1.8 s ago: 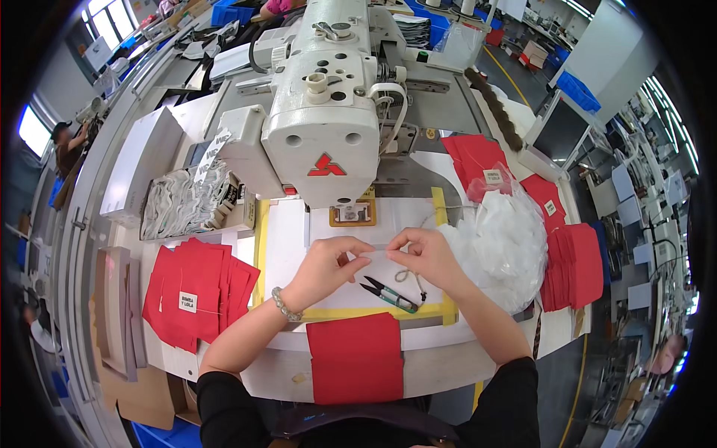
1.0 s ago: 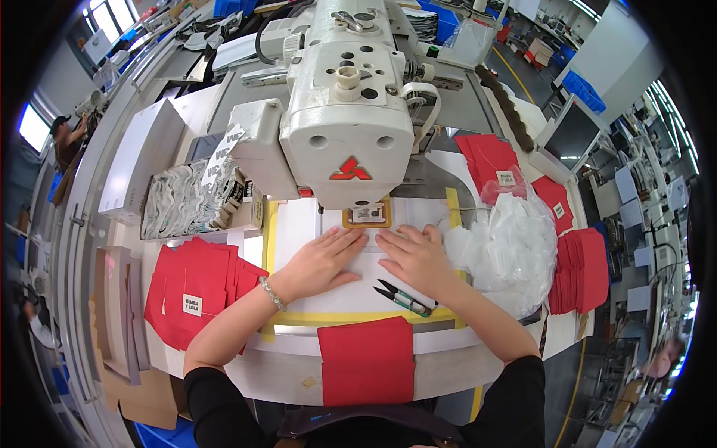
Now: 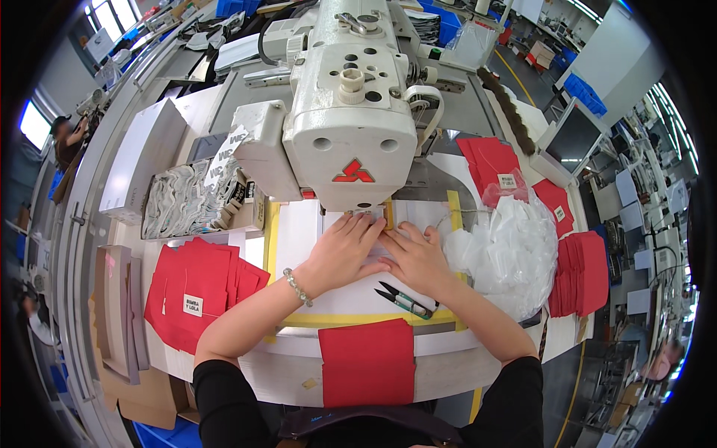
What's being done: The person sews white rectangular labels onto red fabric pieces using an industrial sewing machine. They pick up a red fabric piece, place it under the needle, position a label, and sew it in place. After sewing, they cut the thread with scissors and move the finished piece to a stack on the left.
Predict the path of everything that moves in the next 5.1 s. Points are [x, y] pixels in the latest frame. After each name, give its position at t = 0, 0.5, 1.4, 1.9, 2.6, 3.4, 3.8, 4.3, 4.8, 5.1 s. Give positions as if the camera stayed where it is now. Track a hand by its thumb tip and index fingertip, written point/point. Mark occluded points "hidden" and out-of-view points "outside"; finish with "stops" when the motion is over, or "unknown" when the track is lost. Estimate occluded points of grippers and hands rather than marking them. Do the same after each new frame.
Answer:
green-handled thread snips: [404, 300] [402, 301] [436, 283] [437, 283] [447, 294] stops
red fabric piece: [367, 363] [367, 363] [367, 363] [367, 363] [369, 364] [369, 364] [370, 374] [421, 262] [424, 251] [405, 233]
left hand: [384, 265]/[381, 220] [388, 264]/[382, 221] [231, 200]/[230, 192] [363, 341]/[361, 335] [349, 345]/[354, 341] [345, 348]/[355, 343] [346, 353]/[355, 351] [396, 319]/[407, 275] [369, 273]/[382, 264] [355, 263]/[368, 251]
right hand: [382, 262]/[381, 234] [387, 277]/[390, 252] [435, 285]/[441, 283] [437, 286]/[438, 284] [437, 320]/[438, 315] [422, 341]/[424, 337] [407, 377]/[405, 371] [440, 281]/[449, 241] [444, 275]/[457, 222] [436, 249]/[449, 196]

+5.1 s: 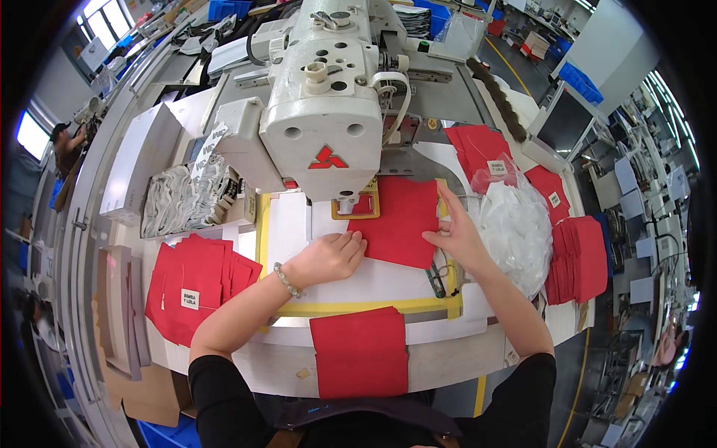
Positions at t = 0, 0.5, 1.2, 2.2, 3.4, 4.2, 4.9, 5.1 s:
red fabric piece: [394, 222] [357, 209] stops
left hand: [346, 253]/[358, 241] [320, 237]/[327, 223] [327, 240]/[317, 219] [322, 252]/[316, 239] [317, 249]/[316, 238] [257, 217]/[257, 209] [231, 187]/[233, 167] [235, 203]/[228, 181]
right hand: [425, 236]/[437, 184] [398, 235]/[386, 219] [397, 225]/[388, 213] [412, 241]/[396, 235] [407, 246]/[397, 237] stops

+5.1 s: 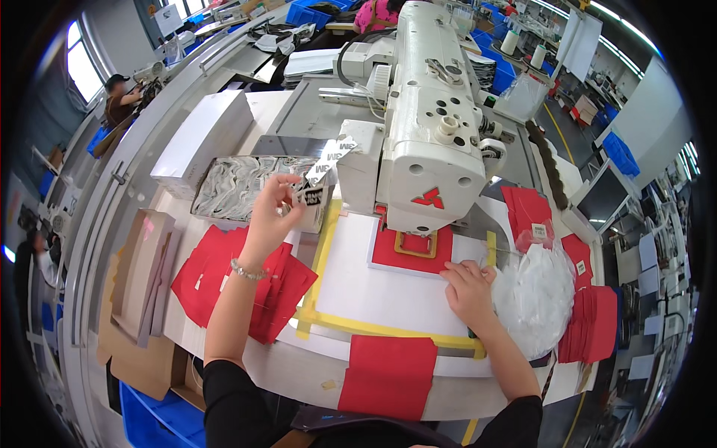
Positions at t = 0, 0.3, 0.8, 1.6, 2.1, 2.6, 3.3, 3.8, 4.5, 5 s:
white Bimba y Lola label: [296, 196] [396, 298] [409, 308] [391, 299] [408, 262] [412, 244] [410, 245] [413, 246] [408, 245] [406, 244]
white Bimba y Lola label: hidden [403, 299] [417, 308] stops
left hand: [305, 209]/[304, 187] [384, 304]/[389, 282] [399, 303]/[403, 286] [395, 284]/[407, 265] [378, 271]/[399, 252] [387, 279]/[403, 253] [397, 284]/[406, 248] [395, 283]/[409, 251] [390, 267]/[384, 229] [391, 264]/[384, 229]
right hand: [450, 285]/[444, 275] [410, 306]/[408, 286] [416, 313]/[413, 289] [413, 304]/[411, 286] [422, 272]/[421, 264] [424, 258]/[421, 249] [420, 258]/[419, 249] [427, 270]/[423, 254] [411, 266]/[405, 249] [412, 267]/[405, 251]

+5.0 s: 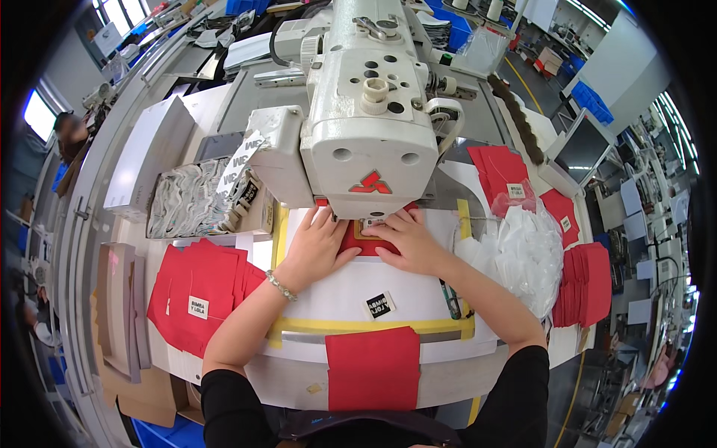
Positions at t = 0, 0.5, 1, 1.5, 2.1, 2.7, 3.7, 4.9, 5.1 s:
red fabric piece: [367, 233] [371, 233] [370, 233] [376, 234] [380, 223] [374, 224] [358, 234] [364, 234] [364, 235]
left hand: [357, 250]/[344, 214] [358, 248]/[347, 212] [357, 248]/[348, 215] [354, 247]/[347, 217] [349, 226]/[345, 207] [348, 231]/[342, 213] [339, 245]/[350, 233] [343, 243]/[359, 231] [341, 243]/[358, 231]
right hand: [381, 251]/[370, 234] [398, 246]/[380, 231] [399, 246]/[379, 233] [395, 246]/[377, 233] [393, 235]/[376, 217] [400, 243]/[387, 226] [392, 244]/[381, 230] [384, 242]/[371, 228] [381, 242]/[370, 229]

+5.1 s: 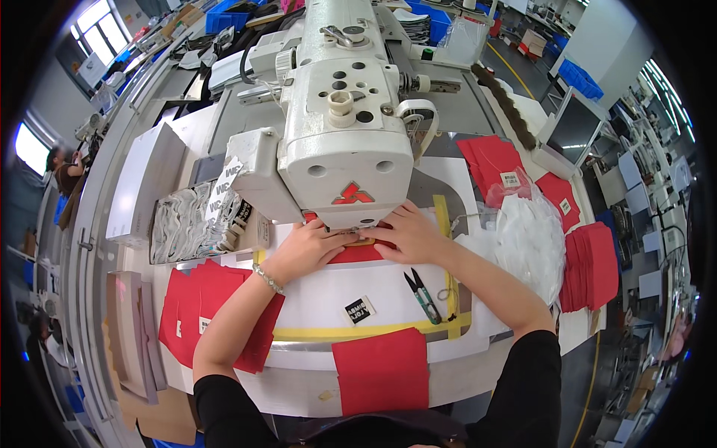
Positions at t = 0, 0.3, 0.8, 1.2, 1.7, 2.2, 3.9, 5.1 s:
green-handled thread snips: [423, 297] [423, 297] [423, 297] [423, 297] [423, 297] [423, 297] [448, 279] [376, 258]
red fabric piece: [357, 242] [356, 241] [357, 231] [355, 229] [353, 231] [371, 235] [361, 268] [279, 287]
white Bimba y Lola label: [361, 235] [358, 236] hidden hidden hidden [372, 229] [362, 278] hidden
left hand: [338, 252]/[354, 237] [337, 251]/[352, 238] [331, 240]/[344, 230] [330, 240]/[340, 230] [319, 249]/[319, 231] [342, 261]/[342, 248] [318, 302]/[326, 292] [256, 306]/[258, 300]
right hand: [378, 246]/[366, 235] [377, 250]/[364, 238] [382, 232]/[381, 228] [380, 232]/[381, 226] [393, 243]/[393, 239] [411, 243]/[411, 244] [455, 283]/[454, 269] [375, 262]/[370, 250]

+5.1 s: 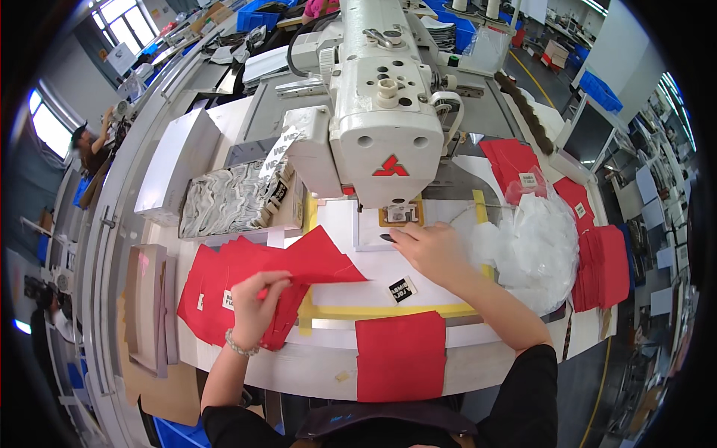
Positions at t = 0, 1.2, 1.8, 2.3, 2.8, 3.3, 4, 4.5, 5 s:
green-handled thread snips: [401, 241] [469, 288] [469, 293] [471, 298] stops
red fabric piece: [308, 262] [238, 283] stops
thin translucent white backing sheet: hidden hidden hidden hidden [507, 268] [491, 272] [411, 253] [406, 239] [399, 221]
left hand: [281, 282]/[284, 277] [208, 292]/[199, 272] [310, 277]/[309, 255] [398, 285]/[410, 269] [402, 289]/[416, 273] [426, 292]/[435, 260] [401, 263]/[402, 255] [394, 280]/[402, 248] [397, 283]/[402, 242]
right hand: [398, 248]/[395, 236] [461, 294]/[466, 273] [472, 295]/[477, 282] [506, 276]/[504, 269] [504, 280]/[505, 280] [487, 278]/[491, 273] [422, 258]/[421, 249] [420, 250]/[414, 239] [424, 251]/[418, 230]

